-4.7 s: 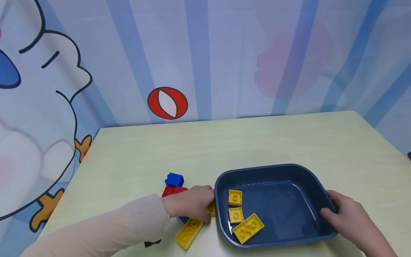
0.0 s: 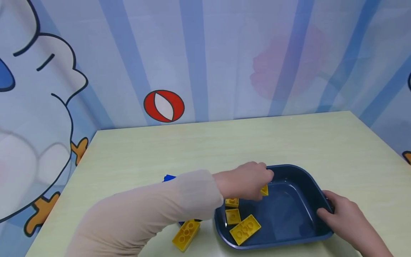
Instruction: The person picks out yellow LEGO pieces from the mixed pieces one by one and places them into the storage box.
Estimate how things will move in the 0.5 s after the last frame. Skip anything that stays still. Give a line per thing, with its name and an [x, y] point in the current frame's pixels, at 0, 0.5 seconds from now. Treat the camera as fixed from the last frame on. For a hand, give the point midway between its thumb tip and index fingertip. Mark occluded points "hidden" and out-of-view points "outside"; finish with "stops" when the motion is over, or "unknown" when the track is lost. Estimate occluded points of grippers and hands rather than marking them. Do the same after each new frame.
small tall yellow LEGO brick: [263, 190] [274, 194]
left hand: [260, 187] [271, 190]

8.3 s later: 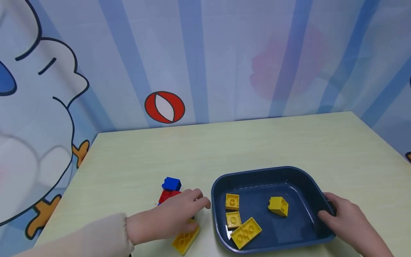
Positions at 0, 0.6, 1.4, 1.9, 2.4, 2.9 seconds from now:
long yellow LEGO brick: [186, 239] [186, 239] [184, 247] [189, 245] [191, 224] [202, 204]
left hand: [205, 213] [203, 232] [200, 242] [202, 241] [197, 219] [207, 202]

